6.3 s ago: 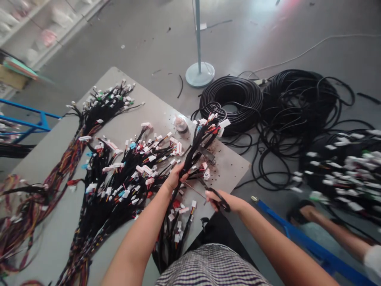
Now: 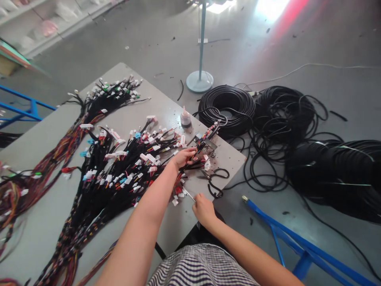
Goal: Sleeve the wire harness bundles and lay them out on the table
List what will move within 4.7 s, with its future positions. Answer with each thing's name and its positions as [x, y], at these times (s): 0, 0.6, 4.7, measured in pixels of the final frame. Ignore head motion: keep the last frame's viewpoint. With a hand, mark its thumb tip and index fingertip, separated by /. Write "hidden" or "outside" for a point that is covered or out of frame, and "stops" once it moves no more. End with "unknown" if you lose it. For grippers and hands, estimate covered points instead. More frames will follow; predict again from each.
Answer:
L-shaped metal hook tool: [188, 193] [215, 171] [193, 187]
left hand: [197, 153]/[199, 150] [199, 151]/[197, 154] [199, 136]/[203, 150]
right hand: [197, 204]/[194, 202] [220, 176]/[216, 174] [209, 162]/[210, 166]

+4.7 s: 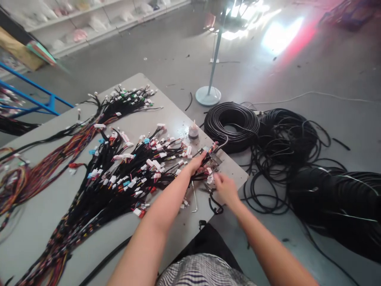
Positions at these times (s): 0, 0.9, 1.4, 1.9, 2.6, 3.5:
wire harness with connectors: [207, 155] [231, 127] [220, 143] [215, 145] [212, 151] [198, 157]
left hand: [207, 148]/[209, 162] [203, 160]/[197, 170] [203, 159]/[198, 169] [201, 159]/[201, 171] [201, 157]/[200, 170] [194, 159]/[196, 171]
right hand: [214, 174]/[214, 179] [240, 94]/[247, 102] [219, 112]/[228, 119] [210, 130]/[216, 138] [204, 150]/[206, 146] [214, 190]/[209, 203]

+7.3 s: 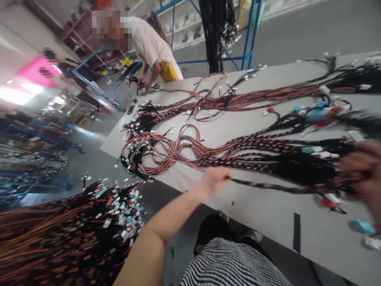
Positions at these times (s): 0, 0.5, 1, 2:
wire harness with connectors: [274, 187] outside outside outside

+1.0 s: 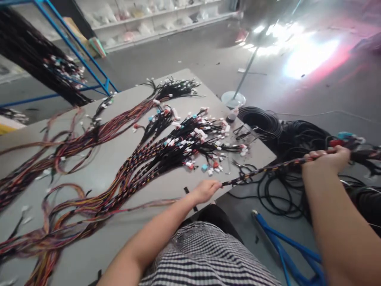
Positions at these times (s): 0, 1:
wire harness with connectors: [256, 172] [248, 126]
left hand: [220, 179]/[222, 185] [240, 137]/[240, 138]

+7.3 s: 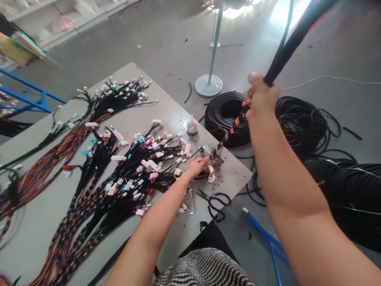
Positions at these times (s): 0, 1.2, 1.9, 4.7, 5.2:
wire harness with connectors: [237, 123] [220, 132] [207, 152] hidden hidden
left hand: [210, 156]/[203, 167] [204, 154]/[203, 168] [199, 157]/[199, 173] unknown
right hand: [245, 82]/[247, 88] [211, 124]/[214, 136] [214, 160]/[218, 157] unknown

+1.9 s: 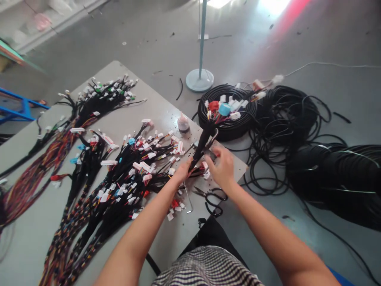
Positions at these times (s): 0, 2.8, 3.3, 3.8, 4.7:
wire harness with connectors: hidden hidden hidden [98, 250] [53, 277]

